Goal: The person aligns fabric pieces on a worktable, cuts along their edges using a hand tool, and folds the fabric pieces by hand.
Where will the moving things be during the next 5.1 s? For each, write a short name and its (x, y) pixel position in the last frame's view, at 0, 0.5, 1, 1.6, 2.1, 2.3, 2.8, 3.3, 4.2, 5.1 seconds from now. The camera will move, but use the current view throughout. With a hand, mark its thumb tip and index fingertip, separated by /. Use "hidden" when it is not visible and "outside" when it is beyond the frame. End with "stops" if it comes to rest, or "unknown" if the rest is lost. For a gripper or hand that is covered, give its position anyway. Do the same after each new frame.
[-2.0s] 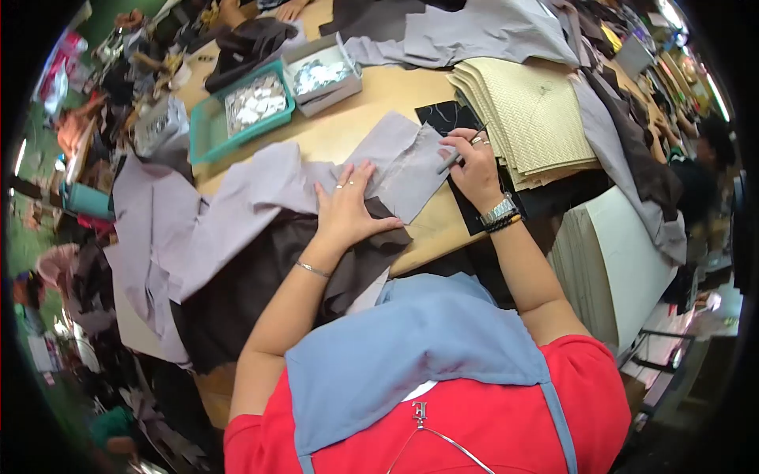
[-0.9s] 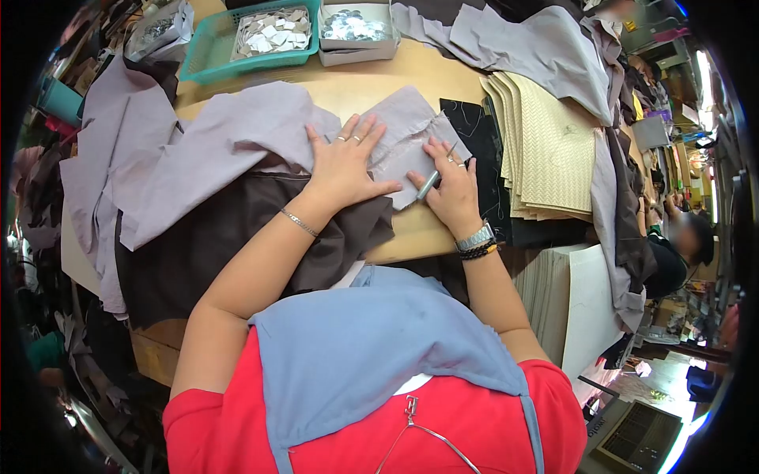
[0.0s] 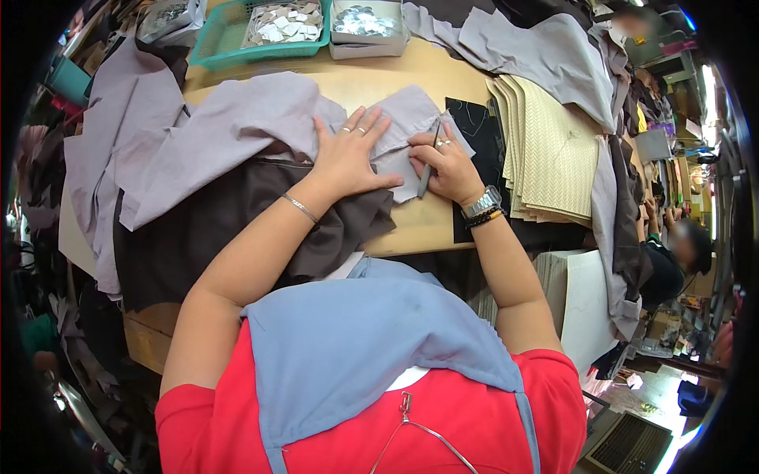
grey-handled hand tool: (427, 169) (437, 162) (423, 170) (433, 166) (425, 153) (421, 148) (428, 148) (423, 150) (413, 151) (408, 161)
left hand: (396, 184)/(384, 121) (376, 197)/(371, 140) (377, 191)/(370, 138) (378, 190)/(370, 136) unknown
right hand: (418, 162)/(414, 154) (411, 147)/(407, 127) (398, 170)/(396, 164) (408, 160)/(406, 156) (399, 153)/(398, 148) (400, 149)/(398, 149) (406, 148)/(405, 146) (400, 151)/(401, 149) (388, 157)/(388, 155) (384, 168)/(385, 166)

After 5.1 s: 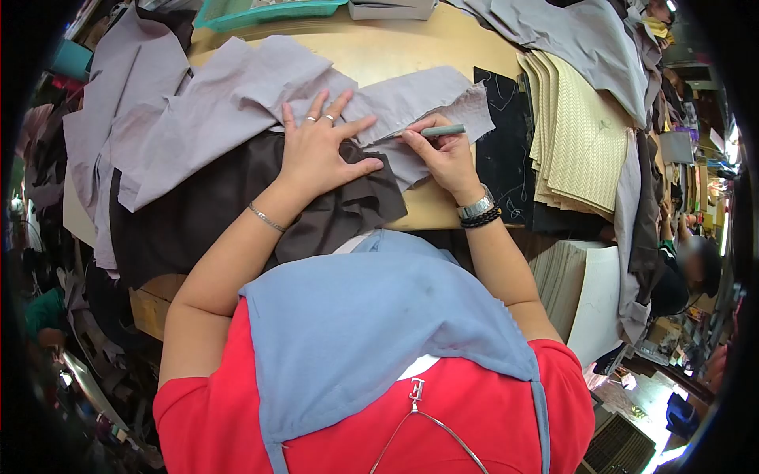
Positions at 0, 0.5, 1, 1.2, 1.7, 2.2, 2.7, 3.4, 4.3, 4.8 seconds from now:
grey-handled hand tool: (432, 132) (437, 140) (426, 143) (425, 143) (430, 134) (423, 138) (419, 140) (418, 143) (418, 160) (416, 159)
lavender and dark brown fabric garment: (238, 108) (236, 111) (236, 110) (236, 110) (236, 110) (238, 111) (238, 112) (238, 112) (254, 111) (257, 109)
right hand: (405, 137)/(406, 134) (412, 138)/(414, 135) (400, 142)/(403, 139) (398, 142)/(400, 141) (403, 137)/(403, 137) (396, 141)/(398, 139) (393, 144)/(395, 143) (390, 146)/(393, 143) (391, 162)/(397, 158) (391, 157)/(396, 153)

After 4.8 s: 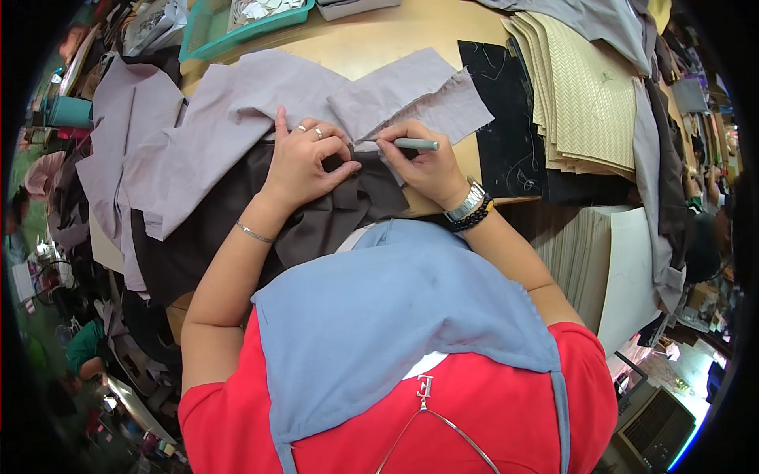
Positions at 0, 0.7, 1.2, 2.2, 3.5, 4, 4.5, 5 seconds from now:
grey-handled hand tool: (407, 143) (407, 144) (416, 146) (413, 140) (473, 88) (516, 77) (507, 95) (526, 49)
left hand: (354, 166)/(338, 163) (353, 144)/(346, 140) (351, 140)/(342, 138) (358, 148)/(350, 142) (360, 151)/(374, 135) (368, 151)/(385, 126) (421, 127)/(430, 99) (433, 116)/(443, 92)
right hand: (382, 146)/(386, 141) (381, 147)/(388, 142) (385, 148)/(390, 142) (388, 141)/(391, 138) (457, 88)/(462, 87) (492, 71)/(498, 75) (484, 86)/(488, 90) (504, 58)/(522, 48)

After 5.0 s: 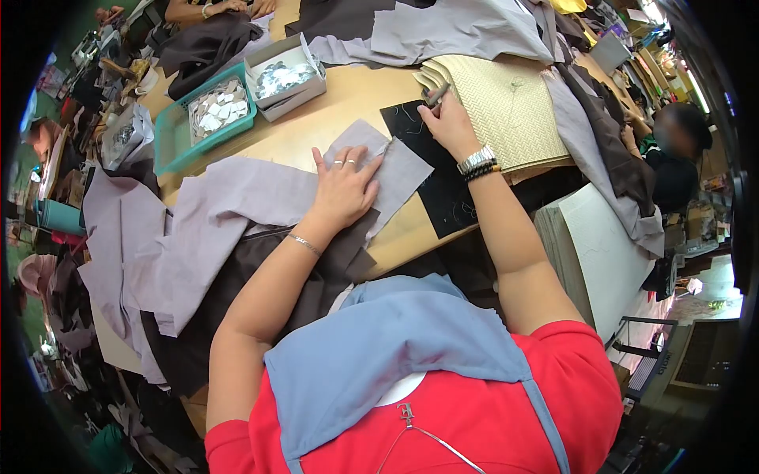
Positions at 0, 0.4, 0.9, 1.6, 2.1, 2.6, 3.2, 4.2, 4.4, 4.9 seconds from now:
grey-handled hand tool: (435, 96) (328, 97) stops
left hand: (374, 183)/(377, 160) (382, 174)/(385, 149) (382, 174)/(386, 148) (372, 187)/(370, 168) (364, 199)/(359, 180) (360, 211)/(349, 191) (348, 228)/(337, 206) (327, 252)/(319, 236) (322, 256)/(323, 241) (323, 264)/(321, 248)
right hand: (420, 111)/(434, 95) (409, 142)/(403, 125) (408, 148)/(398, 143) (402, 157)/(392, 151) (400, 166)/(382, 154) (393, 177)/(374, 164) (377, 196)/(356, 182) (331, 235)/(334, 229) stops

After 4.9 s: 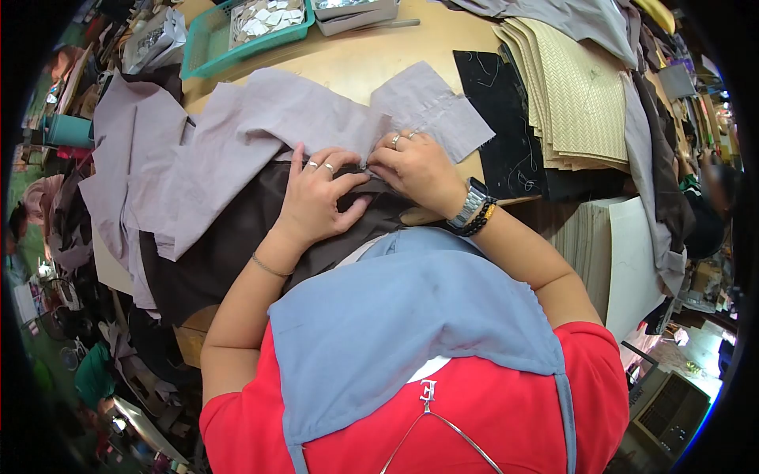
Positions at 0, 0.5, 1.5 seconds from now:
left hand: (360, 201)/(363, 182) (362, 147)/(358, 146) (382, 134)/(368, 116)
right hand: (376, 170)/(376, 162) (383, 160)/(382, 154) (360, 225)/(364, 217)

